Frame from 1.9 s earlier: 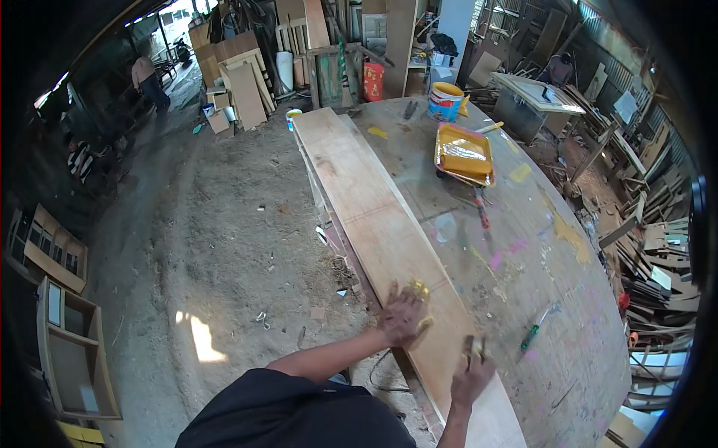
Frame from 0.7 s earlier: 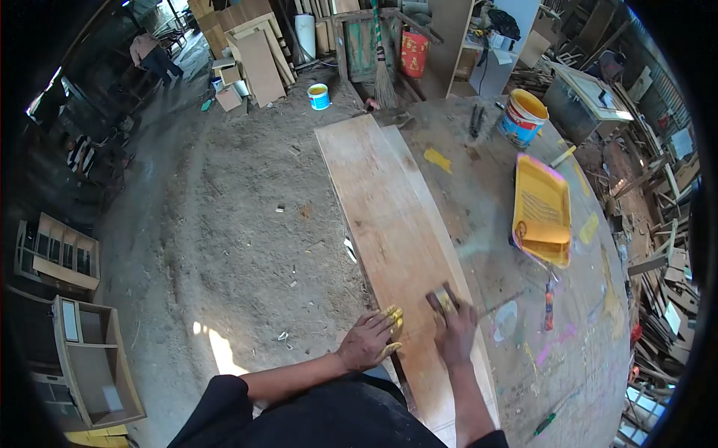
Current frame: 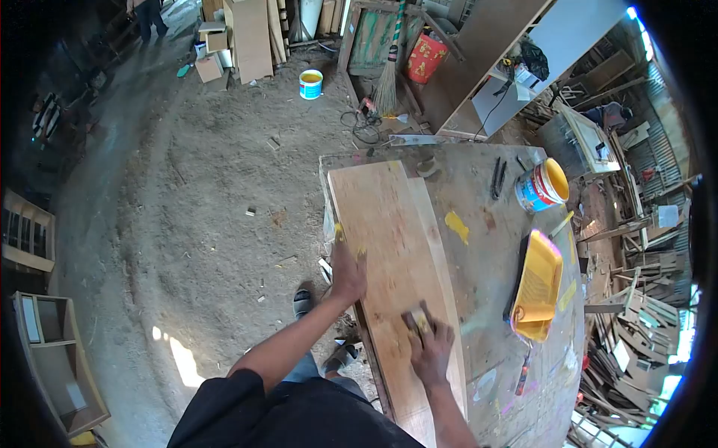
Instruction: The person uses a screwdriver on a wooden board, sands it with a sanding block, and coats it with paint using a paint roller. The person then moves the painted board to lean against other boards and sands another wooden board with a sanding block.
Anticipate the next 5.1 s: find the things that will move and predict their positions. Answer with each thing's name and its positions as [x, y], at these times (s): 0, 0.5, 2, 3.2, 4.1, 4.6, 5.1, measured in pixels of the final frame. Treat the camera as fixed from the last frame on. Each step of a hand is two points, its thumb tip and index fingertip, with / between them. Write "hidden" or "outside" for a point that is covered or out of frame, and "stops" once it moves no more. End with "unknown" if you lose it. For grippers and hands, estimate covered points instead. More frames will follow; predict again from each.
sanding block: [418, 320] [397, 220] [369, 250] [376, 307] [403, 258] [412, 392] outside
left hand: [365, 251]/[343, 232] [365, 255]/[341, 233] [340, 245]/[332, 229] [293, 272]/[297, 267] [412, 290]/[410, 266] [426, 299]/[426, 277] [427, 302]/[429, 281]
right hand: [414, 336]/[420, 325] [385, 218]/[392, 210] [359, 243]/[363, 226] [377, 323]/[379, 309] [426, 303]/[428, 290] [433, 422]/[440, 407] outside

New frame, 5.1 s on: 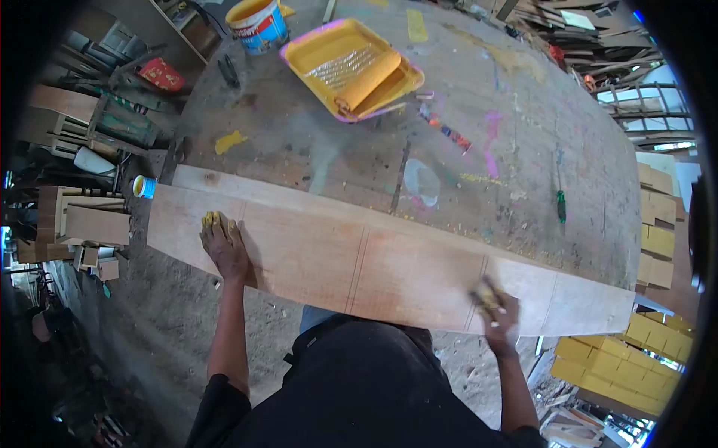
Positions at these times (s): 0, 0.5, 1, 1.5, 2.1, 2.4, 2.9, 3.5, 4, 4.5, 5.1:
sanding block: [488, 297] [467, 185] [459, 193] stops
yellow paint roller: [368, 82] [368, 82] [364, 77] [336, 51] [329, 46] [347, 62] [351, 61] [346, 55] [343, 54] stops
left hand: [232, 224]/[216, 214] [280, 198]/[258, 187] [286, 199]/[271, 192] stops
right hand: [489, 312]/[490, 297] [468, 189]/[476, 171] [425, 128]/[438, 125] [377, 84]/[393, 81] [365, 76]/[381, 74] [399, 102]/[415, 99] [404, 110]/[405, 96] [400, 88]/[394, 77] [394, 84]/[387, 76] [395, 91]/[389, 79] [388, 93]/[382, 81]

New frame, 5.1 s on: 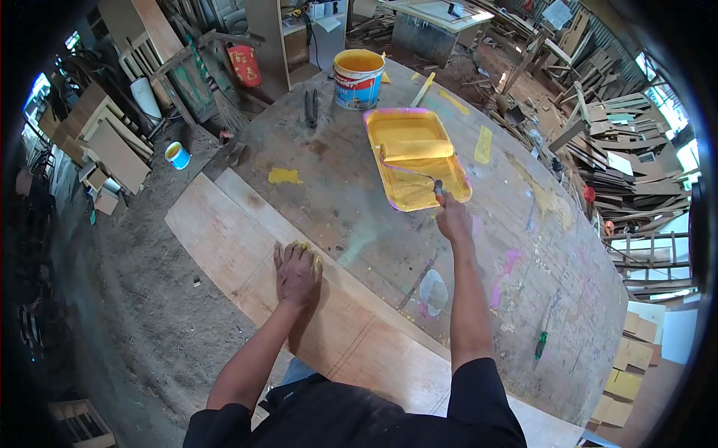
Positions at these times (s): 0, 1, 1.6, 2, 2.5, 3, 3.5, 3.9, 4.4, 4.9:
yellow paint roller: [416, 150] [419, 155] [414, 153] [357, 216] [252, 278] [180, 223] [168, 217] [267, 297] [301, 312] [173, 224]
left hand: [319, 263]/[310, 253] [319, 263]/[310, 251] [316, 259]/[299, 239] [231, 261]/[212, 242] [217, 358]/[214, 359] [236, 339]/[243, 323] [256, 349]/[257, 323] [260, 345]/[260, 321] [255, 346]/[258, 323] [247, 347]/[257, 325]
right hand: [443, 210]/[442, 196] [447, 210]/[445, 199] [437, 218]/[446, 205] [418, 320]/[425, 296] [322, 345]/[322, 322] [232, 267]/[232, 243] [221, 254]/[222, 230] [349, 361]/[349, 338] [388, 371]/[386, 349] [221, 262]/[228, 242]

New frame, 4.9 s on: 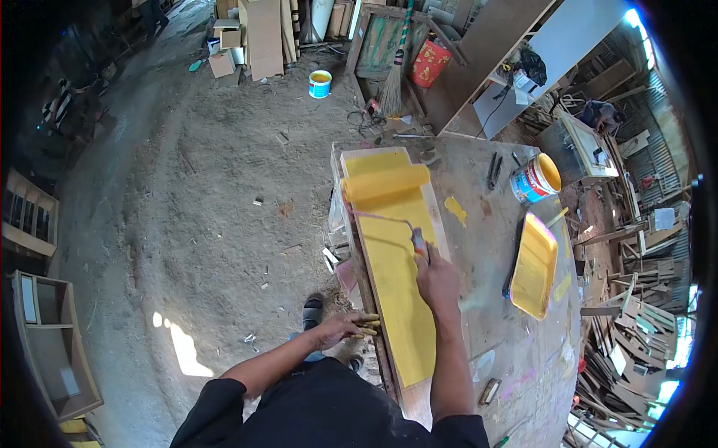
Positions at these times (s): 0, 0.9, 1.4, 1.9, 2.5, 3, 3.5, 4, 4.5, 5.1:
yellow paint roller: [386, 183] [398, 179] [444, 390] [441, 404] [438, 385] outside outside outside outside outside
left hand: [360, 333]/[377, 317] [363, 333]/[378, 319] [366, 339]/[377, 325] [367, 344]/[378, 330] [347, 409]/[354, 399] [403, 447]/[412, 438] [393, 447]/[403, 442] outside outside outside
right hand: [418, 258]/[431, 245] [424, 246]/[434, 234] [451, 444]/[462, 434] outside/[470, 446] [450, 423]/[461, 409] outside outside outside outside outside

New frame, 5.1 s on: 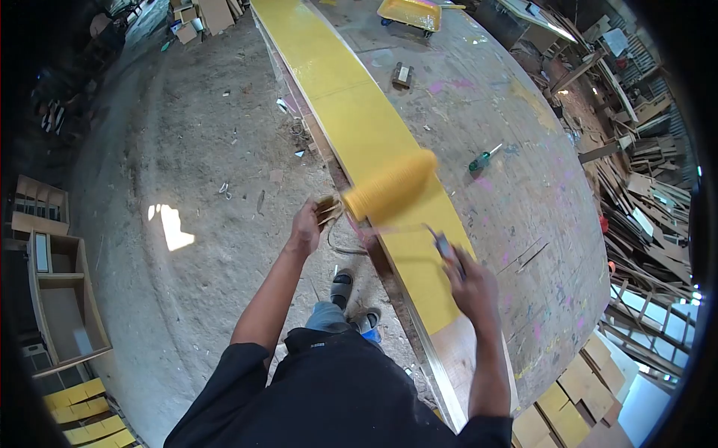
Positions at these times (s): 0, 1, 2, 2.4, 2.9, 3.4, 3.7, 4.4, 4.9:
yellow paint roller: [389, 185] [489, 361] [509, 406] [517, 433] [503, 427] [503, 421] [501, 412] [486, 368] [452, 281]
left hand: [313, 195]/[333, 198] [378, 273]/[388, 267] [392, 281]/[394, 270] [398, 282]/[387, 268] [397, 283]/[385, 269] [390, 277]/[379, 264] [389, 277]/[383, 265] [382, 283]/[390, 274] [373, 274]/[391, 275]
right hand: [447, 267]/[455, 247] [512, 419]/[521, 406] outside/[533, 439] outside outside outside outside [511, 428]/[520, 413] [489, 366]/[499, 347]

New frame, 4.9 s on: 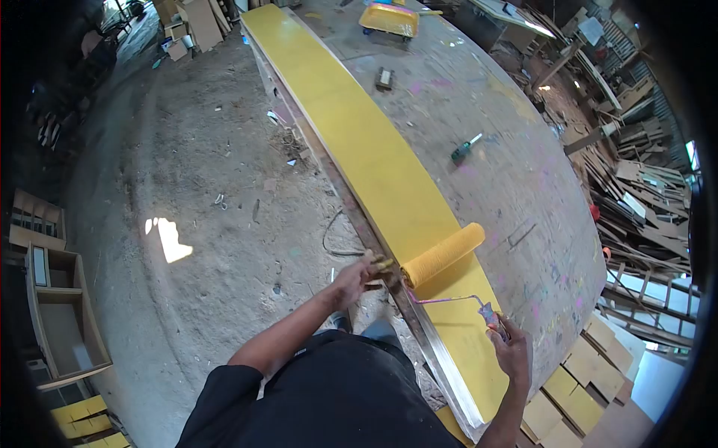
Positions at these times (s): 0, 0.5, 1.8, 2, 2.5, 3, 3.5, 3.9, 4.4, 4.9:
yellow paint roller: [443, 255] [381, 152] [260, 12] [253, 3] outside [259, 4] [265, 5] [302, 38] [374, 5] [379, 13]
left hand: [368, 252]/[385, 255] [276, 191]/[292, 192] [211, 79]/[216, 83] [222, 60]/[228, 65] [230, 38]/[236, 42] [231, 27]/[246, 30] [231, 23]/[246, 28] [239, 21]/[249, 27] stops
right hand: [490, 335]/[497, 316] [442, 215]/[447, 198] [275, 19]/[285, 17] [266, 10]/[276, 9] [262, 2]/[270, 1] [268, 8]/[276, 6] [272, 18]/[281, 18] [295, 52]/[309, 54] [366, 27]/[379, 32] [370, 42]/[383, 40]

